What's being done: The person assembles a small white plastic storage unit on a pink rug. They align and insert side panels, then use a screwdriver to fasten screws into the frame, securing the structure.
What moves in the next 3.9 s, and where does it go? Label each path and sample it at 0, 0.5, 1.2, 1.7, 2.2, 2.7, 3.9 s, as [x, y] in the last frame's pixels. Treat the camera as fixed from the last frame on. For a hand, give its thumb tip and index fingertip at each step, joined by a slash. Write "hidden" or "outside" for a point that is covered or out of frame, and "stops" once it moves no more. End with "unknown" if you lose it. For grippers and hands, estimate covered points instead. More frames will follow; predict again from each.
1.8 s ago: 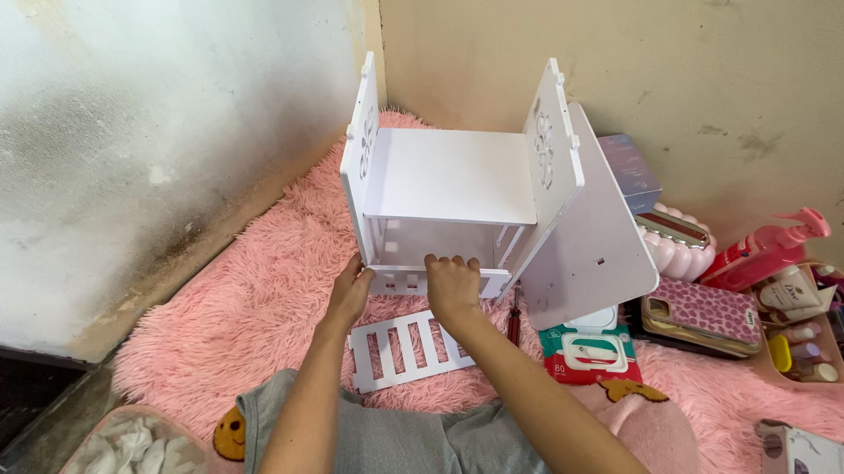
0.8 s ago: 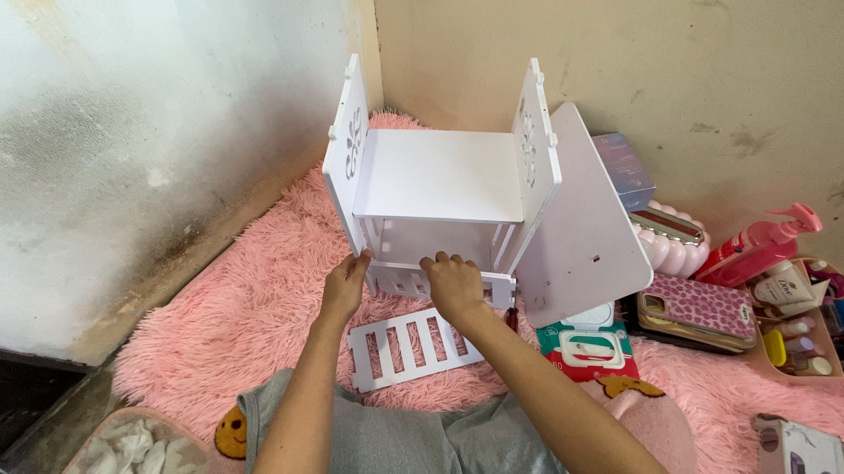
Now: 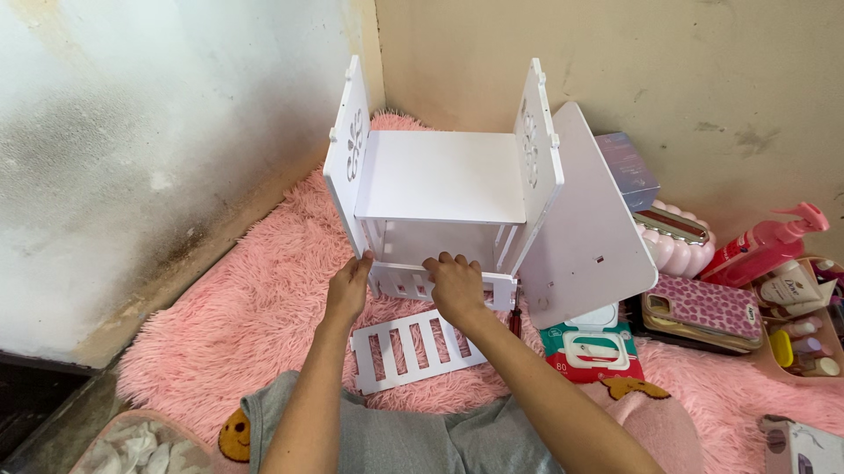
left hand: [368, 254]/[367, 261] [369, 254]/[367, 261] [374, 271]/[367, 262] [379, 275]/[365, 261] [372, 298]/[368, 274] stops

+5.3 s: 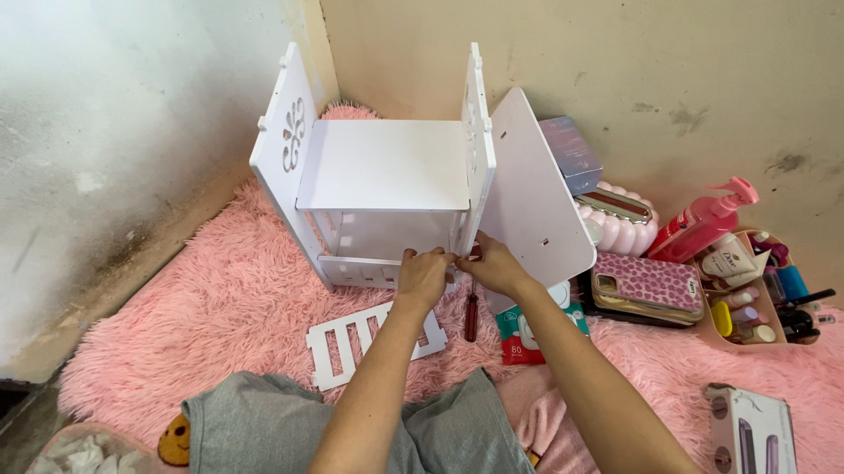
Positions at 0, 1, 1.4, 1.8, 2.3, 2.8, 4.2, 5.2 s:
left hand: [446, 277]/[453, 265] [445, 269]/[452, 263] [444, 268]/[447, 258] [447, 264]/[451, 260] [442, 266]/[445, 257] [443, 269]/[445, 256] [441, 272]/[443, 260] [429, 275]/[424, 251]
right hand: [460, 264]/[465, 242] [459, 263]/[467, 243] [467, 276]/[470, 245] [465, 282]/[464, 265] [473, 277]/[471, 261] [473, 289]/[468, 271] [477, 281]/[469, 267] [452, 269]/[463, 263]

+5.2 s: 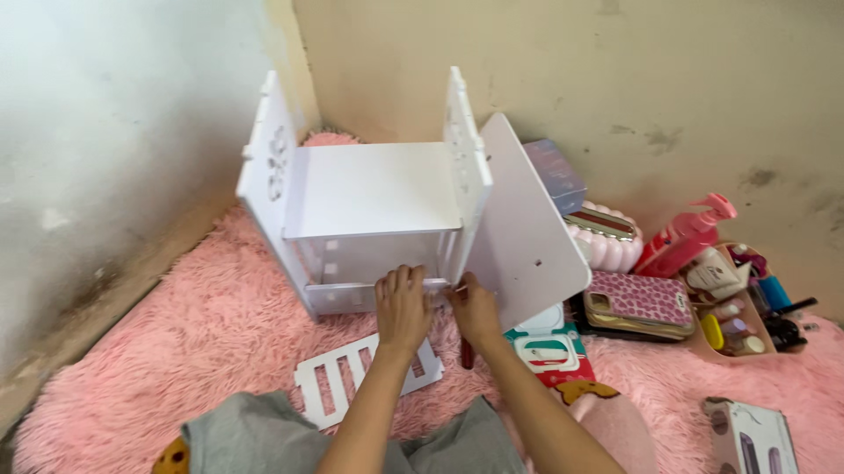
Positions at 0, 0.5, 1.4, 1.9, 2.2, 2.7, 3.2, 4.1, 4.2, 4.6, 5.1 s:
white plastic shelf unit: [373, 212] [385, 202] [390, 207] stops
left hand: [423, 297]/[418, 273] [324, 290]/[296, 264] [387, 300]/[360, 294] [432, 277]/[434, 266] [434, 271]/[435, 263] [434, 273]/[435, 265] [436, 276]/[436, 266] [429, 277]/[430, 269] stops
right hand: [446, 290]/[457, 284] [451, 283]/[459, 273] [458, 272]/[464, 265] [459, 272]/[467, 269] [460, 273]/[468, 269] [458, 274]/[466, 271] [458, 273]/[466, 271] [458, 290]/[462, 277] [459, 289]/[462, 279] stops

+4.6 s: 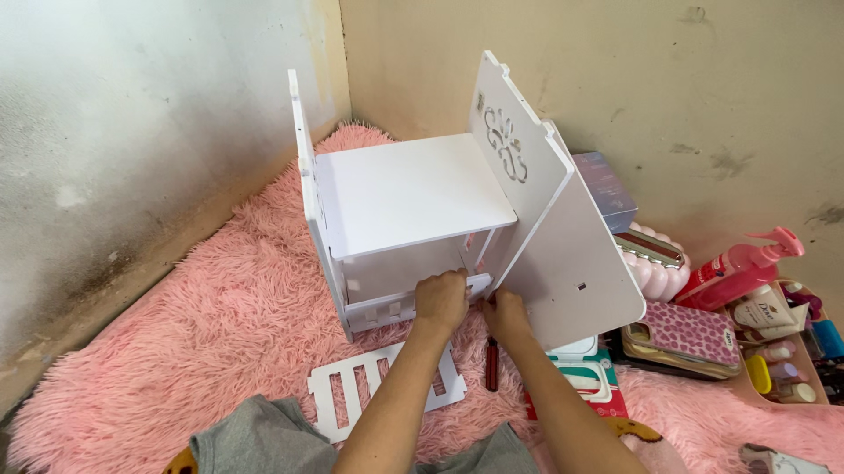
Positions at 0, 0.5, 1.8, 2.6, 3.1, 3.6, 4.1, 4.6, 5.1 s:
left hand: [468, 292]/[461, 286] [465, 292]/[460, 286] [461, 294]/[459, 285] [477, 312]/[460, 284] [476, 320]/[458, 287] [479, 303]/[474, 292] [474, 286]/[478, 276] stops
right hand: [483, 302]/[492, 301] [481, 304]/[490, 302] [478, 302]/[485, 302] [484, 305]/[487, 300] [485, 306]/[489, 304] [484, 296]/[490, 282] [500, 289]/[496, 283] [491, 288]/[497, 286] [491, 287]/[496, 288]

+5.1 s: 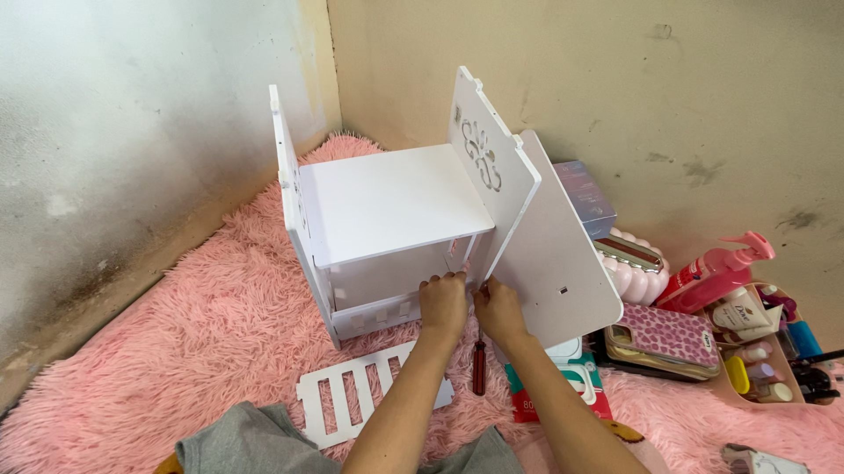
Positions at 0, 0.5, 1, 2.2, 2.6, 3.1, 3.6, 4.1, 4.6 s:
white slatted rail panel: [402, 309] [403, 310] [403, 312] [403, 327] [400, 323] stops
left hand: [457, 289]/[461, 282] [455, 291]/[460, 282] [411, 313]/[416, 282] [399, 352]/[406, 296] [401, 336]/[401, 299] [411, 320]/[414, 306] [423, 315]/[429, 304] stops
right hand: [477, 291]/[482, 292] [476, 292]/[485, 291] [474, 296]/[479, 294] [480, 303]/[489, 300] [478, 301]/[489, 299] [475, 320]/[480, 306] [461, 325]/[474, 324] stops

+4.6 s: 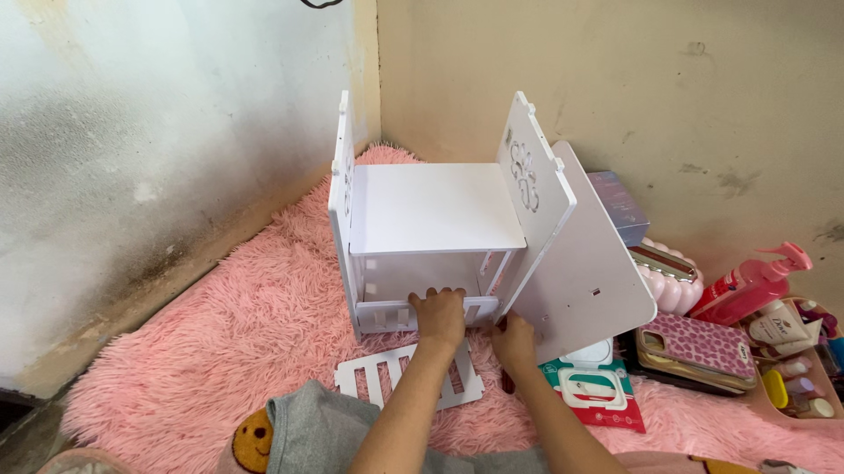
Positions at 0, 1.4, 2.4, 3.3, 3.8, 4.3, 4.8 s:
left hand: [455, 309]/[461, 299] [447, 306]/[460, 285] [368, 327]/[359, 305] [360, 329]/[360, 307] [363, 333]/[361, 326] [364, 337]/[360, 328] [390, 335]/[382, 333]
right hand: [491, 325]/[499, 320] [480, 326]/[498, 316] [420, 319]/[420, 284] [406, 314]/[407, 304] [402, 312]/[410, 307] [404, 314]/[408, 307] [436, 319]/[427, 297]

